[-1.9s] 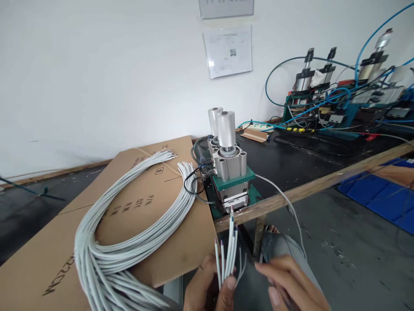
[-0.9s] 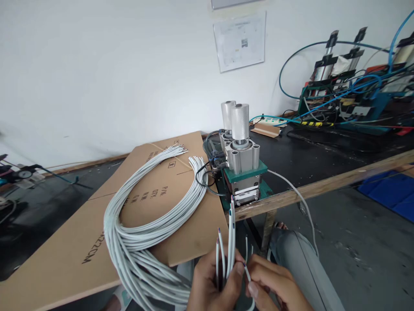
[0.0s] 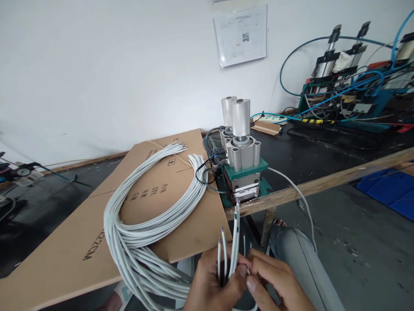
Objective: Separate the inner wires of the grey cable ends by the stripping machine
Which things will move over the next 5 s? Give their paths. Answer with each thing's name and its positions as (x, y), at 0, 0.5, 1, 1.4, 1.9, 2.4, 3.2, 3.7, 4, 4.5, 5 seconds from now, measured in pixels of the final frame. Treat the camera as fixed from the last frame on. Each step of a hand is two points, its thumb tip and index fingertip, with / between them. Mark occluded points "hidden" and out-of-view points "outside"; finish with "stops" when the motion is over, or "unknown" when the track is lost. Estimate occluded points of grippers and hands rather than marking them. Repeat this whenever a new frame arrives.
bunch of grey cables: (228, 259) (223, 258) (232, 262) (225, 258) (229, 263) (233, 264) (217, 257) (215, 256) (218, 253) (220, 255) (222, 254)
single grey cable: (251, 281) (247, 276) (248, 281) (247, 273) (246, 279) (247, 282) (240, 269) (238, 268) (239, 268) stops
left hand: (255, 263)/(249, 274) (239, 263)/(243, 269) (243, 271)/(239, 269) (249, 258)/(241, 263) (242, 272)/(236, 272) (243, 283)/(240, 276) (238, 258)/(228, 267) (238, 256)/(224, 269) (237, 263)/(226, 266) (240, 257)/(229, 265) (241, 254)/(233, 262)
right hand: (245, 278)/(248, 296) (244, 273)/(245, 291) (252, 278)/(242, 281) (247, 271)/(251, 295) (246, 277)/(244, 294) (246, 282)/(241, 298) (238, 270)/(235, 294) (237, 269)/(238, 291) (239, 269)/(242, 290) (238, 267)/(243, 292) (239, 265)/(244, 290)

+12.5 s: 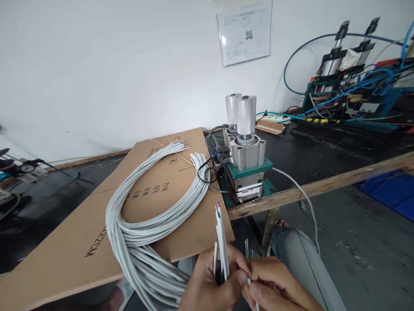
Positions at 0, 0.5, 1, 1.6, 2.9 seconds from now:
bunch of grey cables: (222, 256) (226, 259) (230, 260) (223, 258) (232, 253)
left hand: (246, 272)/(241, 278) (247, 278)/(238, 279) (255, 272)/(245, 276) (251, 262)/(243, 274) (251, 278)/(243, 275)

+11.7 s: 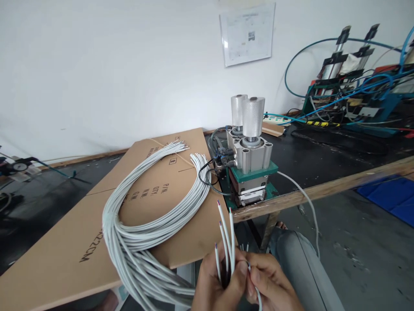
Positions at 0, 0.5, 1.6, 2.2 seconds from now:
left hand: (249, 260)/(242, 273) (254, 264)/(246, 271) (252, 274)/(243, 277) (257, 266)/(246, 272)
right hand: (253, 271)/(245, 294) (256, 273)/(246, 292) (259, 281)/(252, 306) (255, 273)/(251, 298)

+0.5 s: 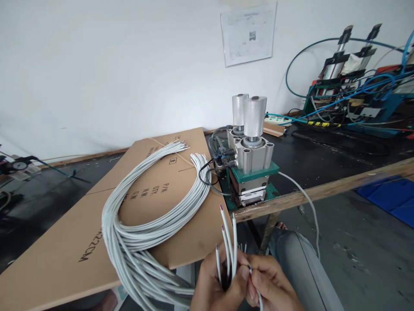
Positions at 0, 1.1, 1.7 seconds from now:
left hand: (255, 265)/(246, 273) (253, 276)/(243, 279) (257, 267)/(247, 273)
right hand: (256, 274)/(246, 294) (259, 283)/(252, 307) (255, 274)/(251, 300)

